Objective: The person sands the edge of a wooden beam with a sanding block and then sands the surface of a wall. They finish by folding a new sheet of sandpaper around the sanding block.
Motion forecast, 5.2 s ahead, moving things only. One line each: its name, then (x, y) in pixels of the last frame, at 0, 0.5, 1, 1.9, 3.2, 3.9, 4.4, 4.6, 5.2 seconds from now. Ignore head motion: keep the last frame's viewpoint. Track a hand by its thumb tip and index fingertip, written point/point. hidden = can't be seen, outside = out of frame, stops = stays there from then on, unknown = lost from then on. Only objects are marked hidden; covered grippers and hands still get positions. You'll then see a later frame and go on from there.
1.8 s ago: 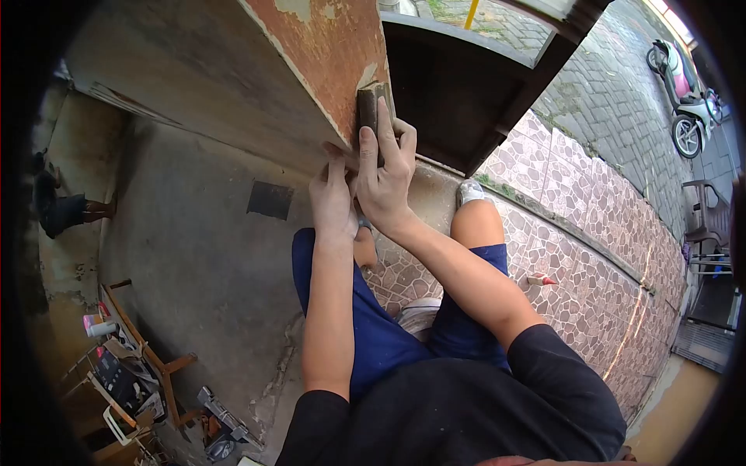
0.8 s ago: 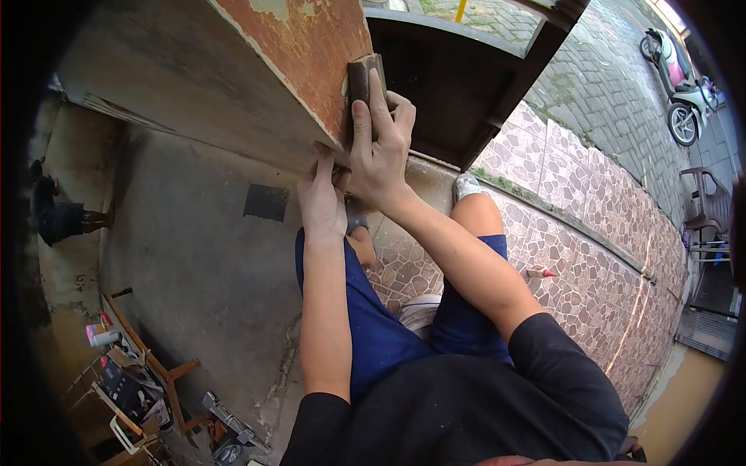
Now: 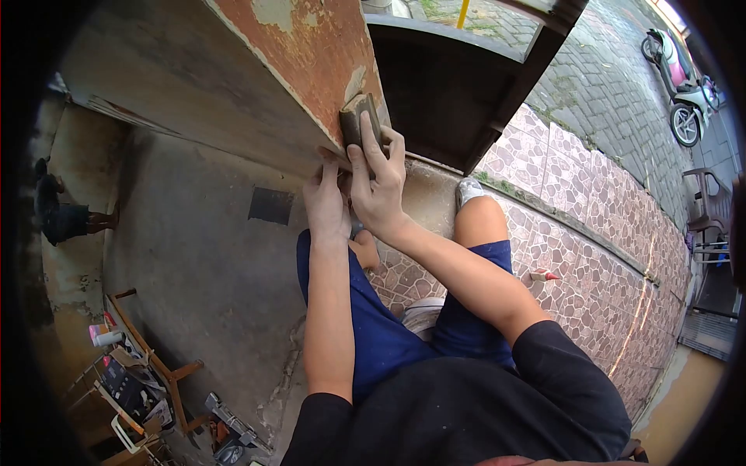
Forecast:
sanding block wrapped in dark sandpaper: (360, 123) (379, 83) (364, 111) (362, 117) (375, 77) (372, 75) (368, 119) (365, 131) (373, 90)
right hand: (357, 147)/(363, 113) (373, 106)/(383, 73) (359, 133)/(366, 98) (359, 142)/(362, 106) (373, 101)/(378, 67) (364, 114)/(371, 78) (361, 142)/(370, 108) (357, 156)/(365, 122) (364, 120)/(374, 86)

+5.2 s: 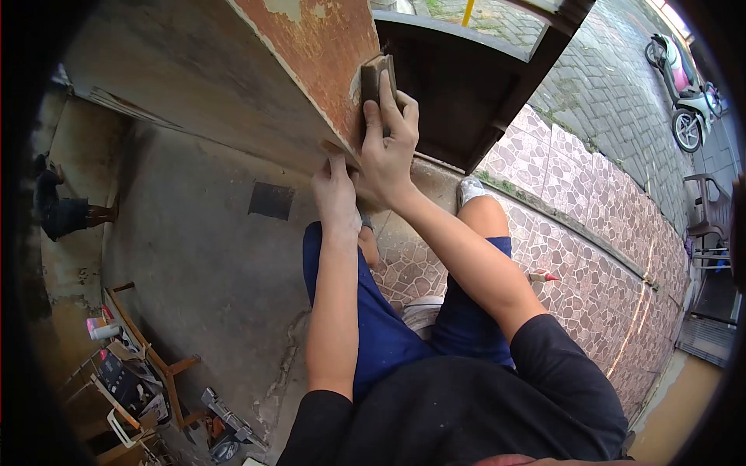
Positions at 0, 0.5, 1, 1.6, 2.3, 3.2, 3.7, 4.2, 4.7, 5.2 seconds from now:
sanding block wrapped in dark sandpaper: (378, 85) (367, 94) (362, 119) (371, 88) (360, 128) (348, 125) (385, 67) (363, 128) (375, 79) (371, 97)
left hand: (332, 145)/(346, 146) (325, 142)/(351, 145) (328, 139)/(351, 147) (325, 139)/(352, 154) (316, 147)/(334, 146) (328, 143)/(352, 143) (332, 153)/(344, 145) (331, 145)/(348, 137) stops
right hand: (368, 114)/(379, 81) (364, 122)/(370, 88) (354, 146)/(360, 112) (361, 117)/(371, 84) (348, 157)/(355, 122) (342, 154)/(344, 117) (375, 89)/(388, 57) (360, 150)/(367, 118) (365, 104)/(375, 71) (364, 122)/(372, 87)

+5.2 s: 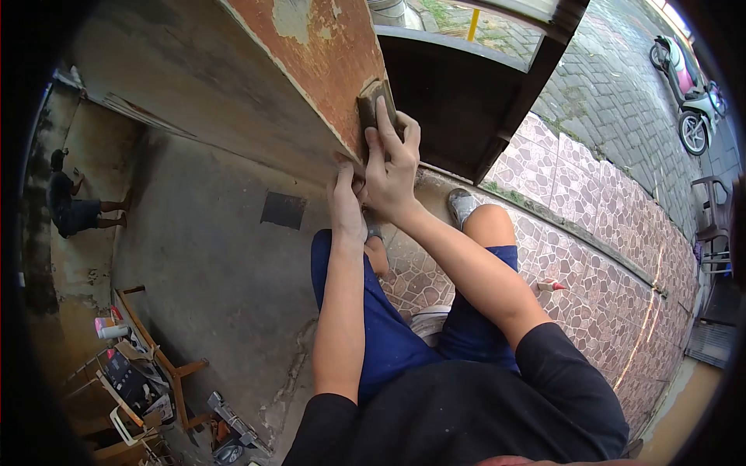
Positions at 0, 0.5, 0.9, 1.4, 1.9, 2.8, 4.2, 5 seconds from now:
sanding block wrapped in dark sandpaper: (377, 111) (375, 128) (366, 121) (371, 64) (363, 62) (357, 61) (340, 32) (351, 94)
left hand: (341, 158)/(362, 158) (343, 160)/(359, 153) (345, 157)/(361, 148) (345, 162)/(360, 160) (337, 153)/(352, 150) (343, 152)/(367, 165) (340, 154)/(361, 177) (346, 148)/(367, 167)
right hand: (371, 134)/(378, 101) (367, 151)/(375, 120) (363, 143)/(367, 111) (369, 94)/(369, 57) (355, 91)/(356, 50) (348, 85)/(360, 44) (325, 59)/(342, 10) (353, 122)/(351, 84)

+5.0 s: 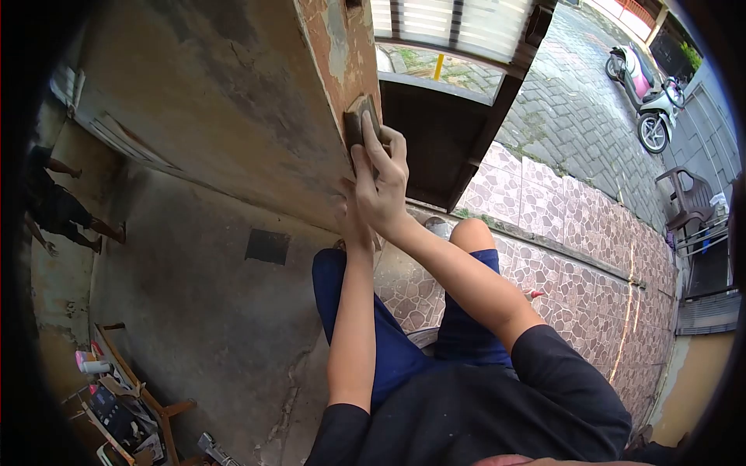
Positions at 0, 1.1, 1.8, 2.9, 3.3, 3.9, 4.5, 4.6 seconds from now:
sanding block wrapped in dark sandpaper: (362, 127) (378, 161) (382, 180) (383, 218) (388, 217) (386, 207) (382, 197) (391, 179)
left hand: (347, 176)/(364, 193) (340, 176)/(353, 177) (338, 185)/(340, 185) stops
right hand: (362, 150)/(364, 119) (371, 177)/(379, 153) (375, 189)/(383, 177) (379, 221)/(383, 214) (384, 218)/(388, 212) (382, 209)/(389, 201) (379, 204)/(387, 189) (388, 183)/(394, 173)

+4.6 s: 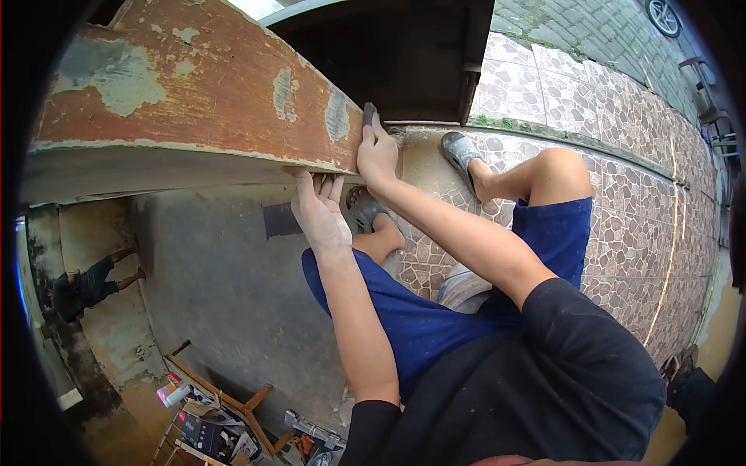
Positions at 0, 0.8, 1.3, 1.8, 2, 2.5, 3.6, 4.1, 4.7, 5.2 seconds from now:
sanding block wrapped in dark sandpaper: (371, 120) outside (134, 48) (180, 74) hidden (130, 3) (161, 107) (118, 78) (83, 86) hidden
left hand: (291, 166)/(307, 158) (285, 183)/(313, 165) (297, 164)/(316, 155) (308, 161)/(320, 153) (308, 163)/(320, 158) (309, 162)/(318, 157) (301, 161)/(319, 162) (301, 161)/(317, 158) (306, 161)/(323, 163) (305, 165)/(323, 167)

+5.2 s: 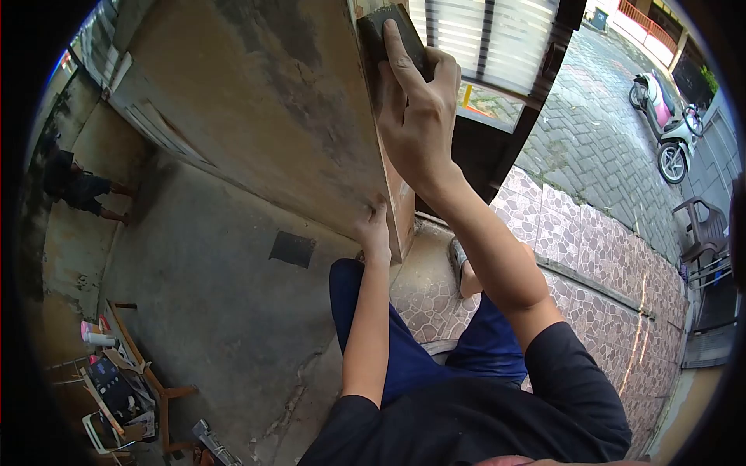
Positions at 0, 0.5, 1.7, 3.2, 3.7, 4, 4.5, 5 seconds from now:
sanding block wrapped in dark sandpaper: (393, 49) (384, 79) (392, 113) (362, 241) (333, 236) (315, 216) (328, 203) (321, 197)
left hand: (377, 198)/(383, 207) (379, 193)/(385, 210) (380, 193)/(386, 204) (357, 233)/(357, 238) (327, 231)/(335, 235) (305, 214)/(320, 218) (316, 199)/(327, 208) (313, 197)/(321, 207)
right hand: (395, 74)/(389, 27) (384, 105)/(376, 66) (392, 135)/(389, 100) (382, 245)/(372, 253) (352, 245)/(354, 233) (383, 227)/(384, 224) (391, 219)/(400, 216) (378, 201)/(403, 180)

